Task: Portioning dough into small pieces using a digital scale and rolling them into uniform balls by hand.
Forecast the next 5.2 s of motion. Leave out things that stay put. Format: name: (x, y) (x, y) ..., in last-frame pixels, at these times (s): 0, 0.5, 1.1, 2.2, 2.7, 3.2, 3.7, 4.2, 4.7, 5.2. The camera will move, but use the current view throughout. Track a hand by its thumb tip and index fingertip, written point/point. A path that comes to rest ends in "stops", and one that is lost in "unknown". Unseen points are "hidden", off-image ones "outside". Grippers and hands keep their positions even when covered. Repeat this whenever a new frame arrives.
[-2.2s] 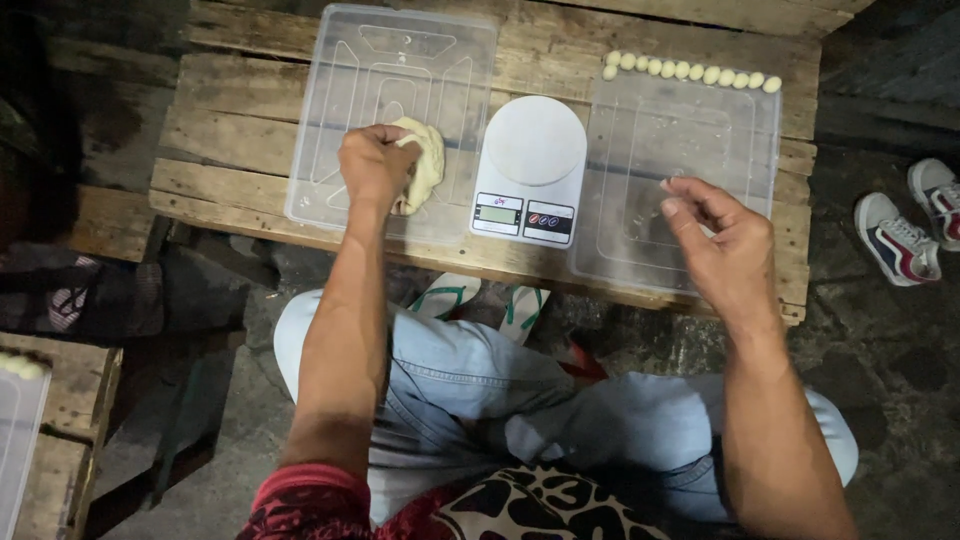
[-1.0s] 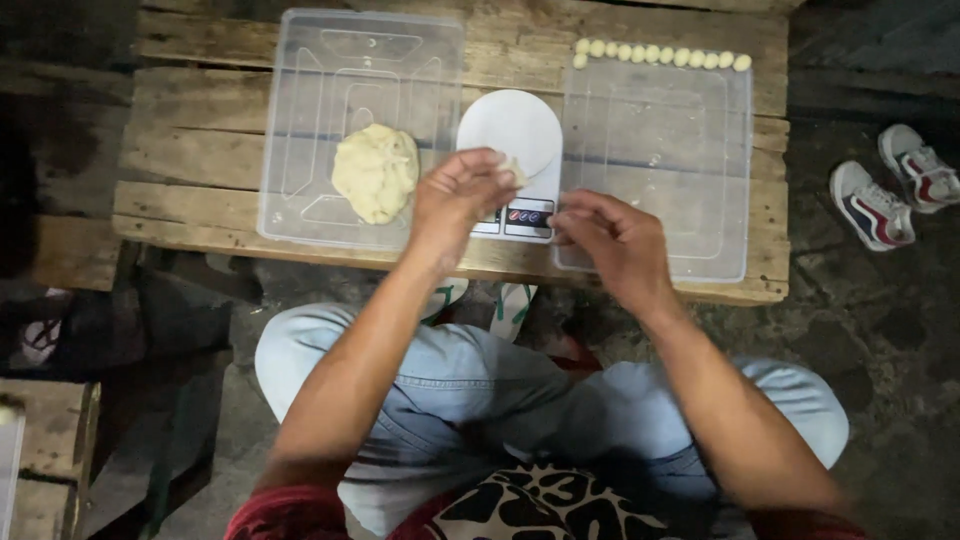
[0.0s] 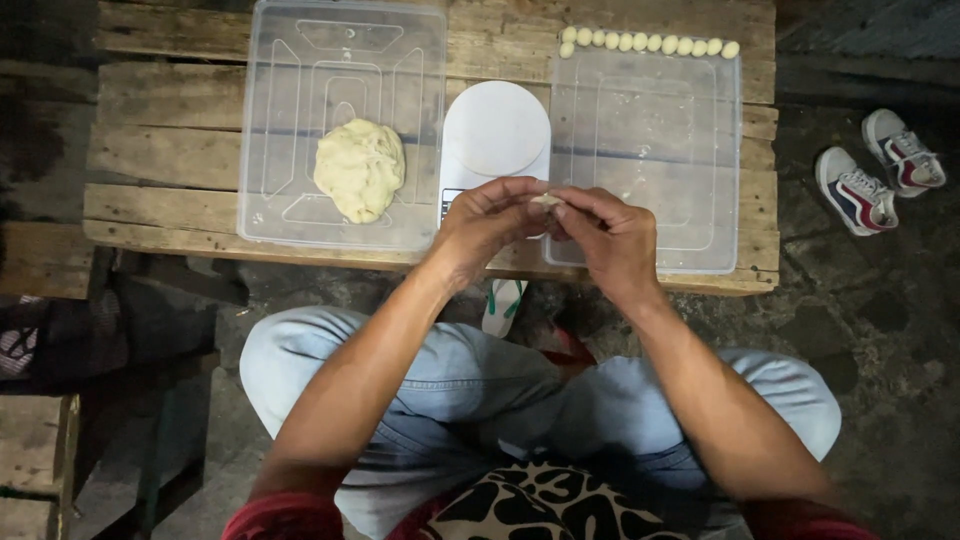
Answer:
small dough ball: (547, 199) (549, 203) (550, 199) (503, 132) (489, 135) stops
left hand: (545, 209)/(545, 189) (546, 216)/(544, 196) (543, 213)/(547, 189) (489, 139)/(488, 110) (338, 196)/(329, 168) (375, 158)/(375, 153) (420, 137)/(407, 121) (486, 133)/(488, 124) (441, 139)/(444, 119) (492, 141)/(478, 134)
right hand: (552, 208)/(553, 194) (553, 206)/(553, 196) (559, 203)/(561, 197) (593, 186)/(579, 169) (585, 181)/(576, 167) (587, 182)/(580, 167) (585, 182)/(580, 167) (599, 186)/(592, 166) (607, 179)/(598, 161) (593, 180)/(585, 168)

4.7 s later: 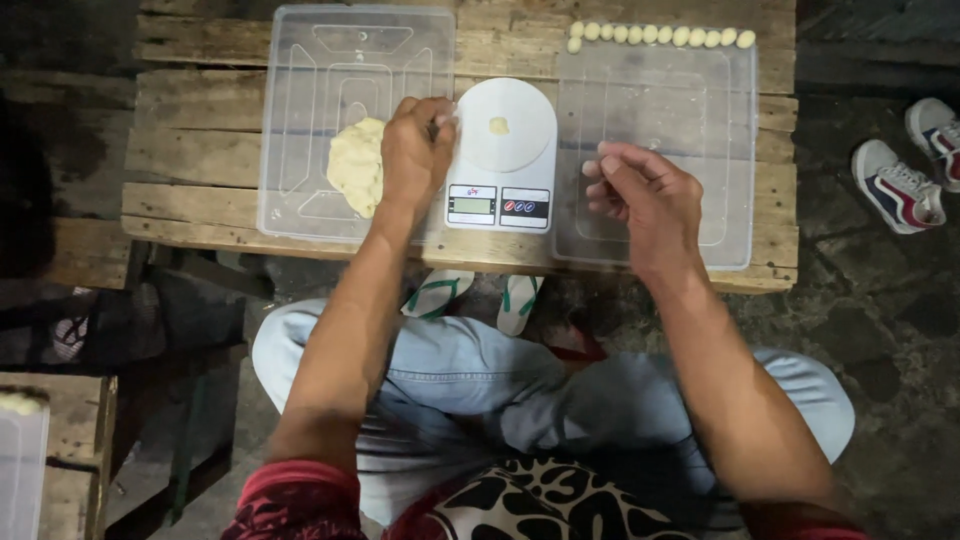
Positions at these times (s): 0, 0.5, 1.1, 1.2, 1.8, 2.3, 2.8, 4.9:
small dough ball: (499, 126) (501, 125) (545, 187) (551, 183) (540, 187) hidden hidden hidden
left hand: (451, 129)/(454, 110) (506, 132)/(491, 126) (537, 191)/(541, 178) (546, 191)/(547, 169) (531, 166)/(550, 155) (513, 184)/(567, 168) (522, 214)/(530, 207) (495, 150)/(565, 145)
right hand: (613, 167)/(605, 149) (599, 168)/(592, 157) (556, 188)/(559, 176) (562, 186)/(563, 180) (551, 200)/(554, 189) (514, 236)/(526, 154) (483, 269)/(483, 187) (518, 218)/(519, 158)

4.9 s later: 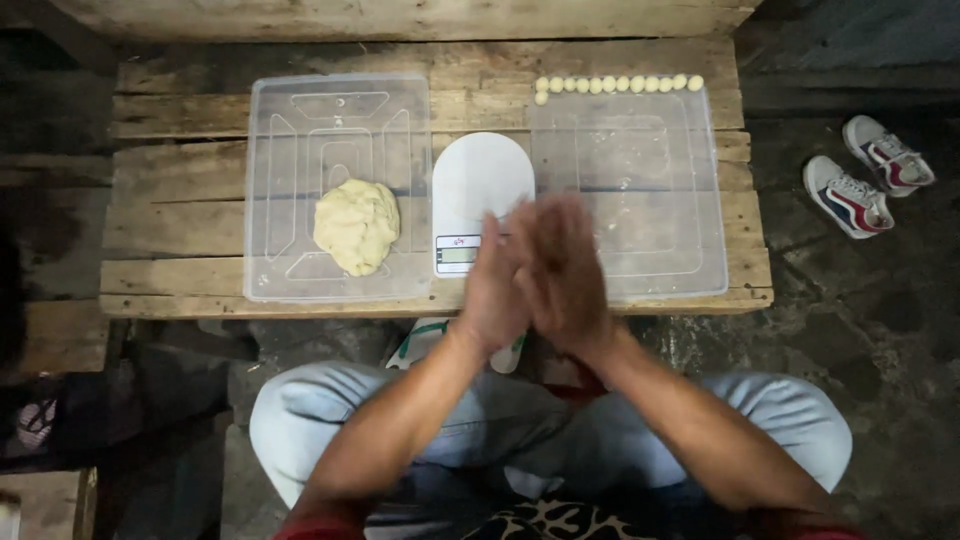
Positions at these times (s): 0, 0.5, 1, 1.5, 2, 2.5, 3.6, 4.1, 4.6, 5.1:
small dough ball: hidden hidden hidden hidden hidden hidden (533, 177) (553, 101) (541, 100) (537, 93)
left hand: (479, 208)/(545, 197) (490, 215)/(546, 189) (504, 215)/(556, 216) (470, 206)/(518, 167) (512, 237)/(539, 200) (490, 224)/(521, 192) (541, 187)/(538, 155) (546, 111)/(561, 78) (535, 112)/(542, 76) (528, 113)/(524, 75)
right hand: (509, 273)/(506, 217) (479, 316)/(466, 261) (507, 266)/(500, 208) (468, 310)/(463, 248) (492, 272)/(484, 216) (491, 283)/(474, 230) (644, 266)/(643, 217) (657, 271)/(658, 223) (657, 273)/(662, 227) (649, 274)/(650, 227)

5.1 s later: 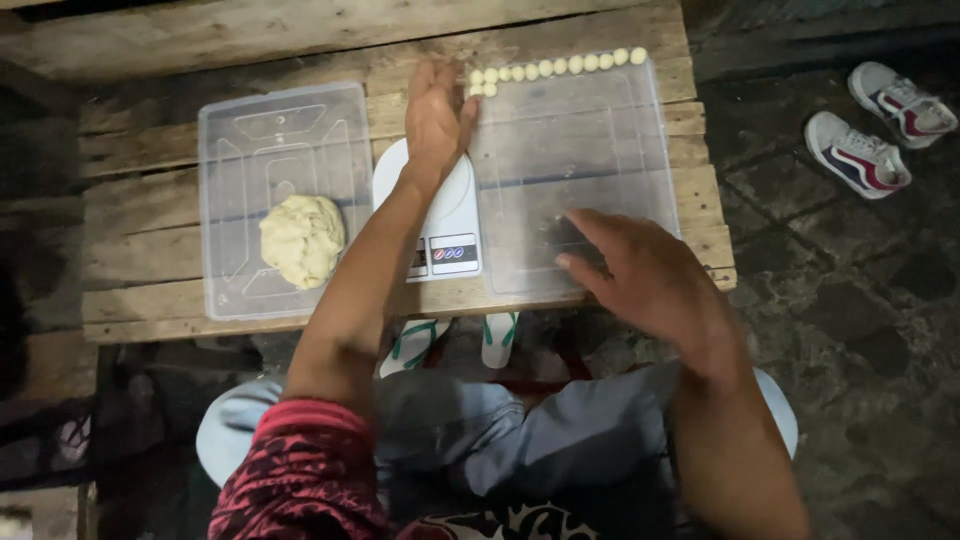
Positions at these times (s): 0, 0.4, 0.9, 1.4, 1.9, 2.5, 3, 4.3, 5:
small dough ball: hidden hidden hidden hidden hidden hidden (266, 252) (430, 176) (430, 176)
left hand: (472, 105)/(462, 67) (332, 182)/(330, 181) (266, 263)/(253, 254) (280, 250)/(268, 250) (269, 249)/(269, 256) (267, 243)/(265, 246) (253, 236)/(252, 238) (387, 181)/(390, 173) (516, 359)/(519, 358)
right hand: (571, 265)/(574, 216) (552, 266)/(562, 216) (543, 275)/(545, 226) (534, 280)/(540, 233) (535, 281)/(542, 234) (531, 284)/(534, 238) (537, 286)/(537, 236) (516, 298)/(518, 249) (526, 311)/(535, 307)

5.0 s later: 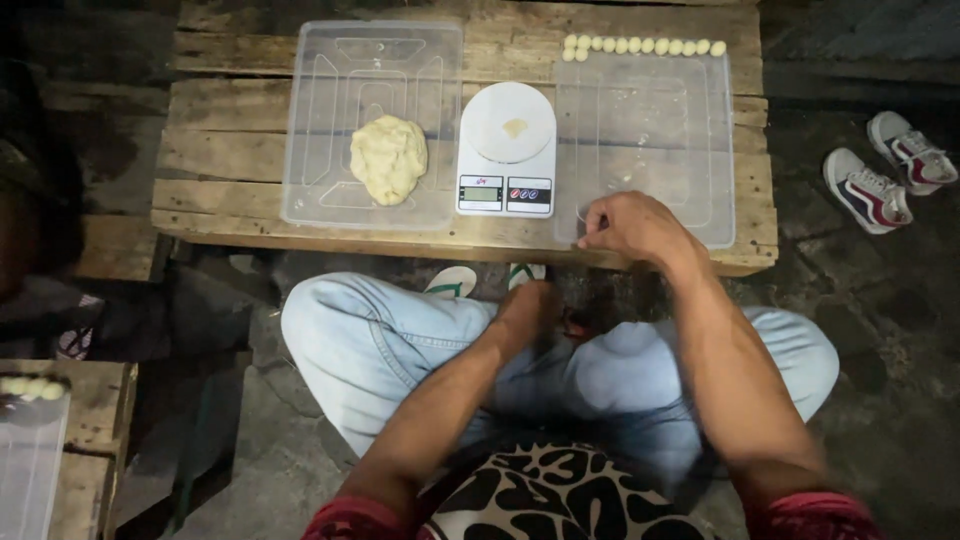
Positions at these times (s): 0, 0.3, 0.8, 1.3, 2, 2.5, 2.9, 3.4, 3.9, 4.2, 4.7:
small dough ball: (514, 127) (514, 127) (514, 127) (514, 127) (514, 127) (516, 111) (518, 114) (537, 127) (548, 155) (551, 155) hidden
left hand: (550, 307)/(551, 308) (543, 284)/(541, 284) (353, 97)/(354, 89) (341, 142)/(336, 143) (354, 128)/(352, 128) (510, 109)/(510, 100) (507, 108)/(508, 92) (531, 134)/(534, 121) (540, 159)/(545, 134) (544, 155)/(549, 138) (535, 123)/(554, 121)
right hand: (587, 240)/(592, 241) (592, 245)/(586, 249) (639, 138)/(634, 121) (603, 165)/(603, 155) (596, 167)/(593, 153) (600, 173)/(596, 156) (603, 173)/(599, 152) (565, 161)/(576, 137) (559, 158)/(556, 154) (564, 153)/(560, 158) (541, 168)/(533, 151)

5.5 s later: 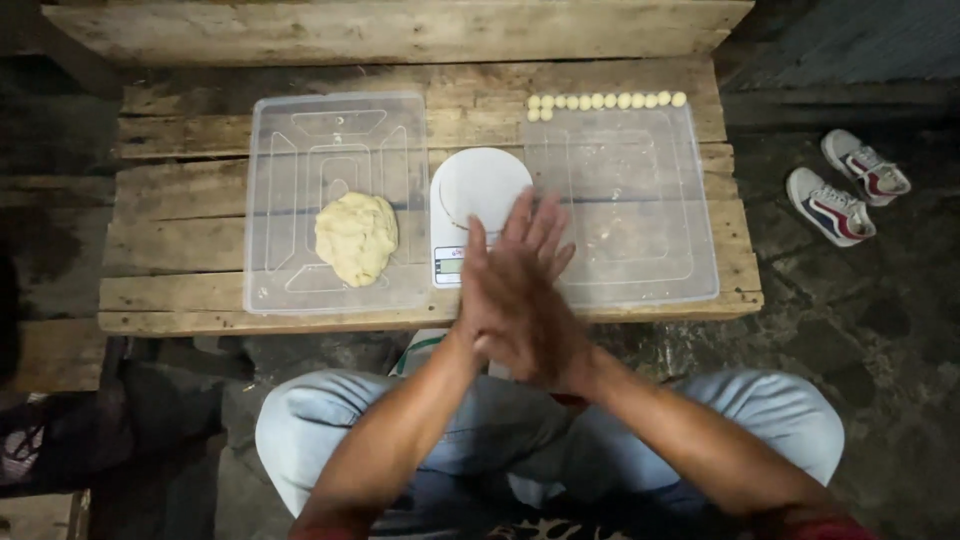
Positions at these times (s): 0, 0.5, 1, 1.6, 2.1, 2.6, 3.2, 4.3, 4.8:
small dough ball: hidden hidden hidden hidden hidden hidden (501, 233) (547, 213) (532, 212)
left hand: (481, 228)/(543, 214) (534, 265)/(552, 231) (474, 218)/(529, 188) (471, 202)/(540, 193) (448, 246)/(491, 194) (503, 234)/(547, 239) (486, 213)/(517, 188) (543, 241)/(529, 192) (543, 223)/(525, 195)
right hand: (483, 328)/(474, 273) (511, 280)/(512, 211) (474, 322)/(458, 274) (496, 276)/(488, 214) (470, 310)/(453, 249) (504, 269)/(493, 205) (544, 214)/(551, 171) (553, 215)/(553, 194) (606, 192)/(607, 168)

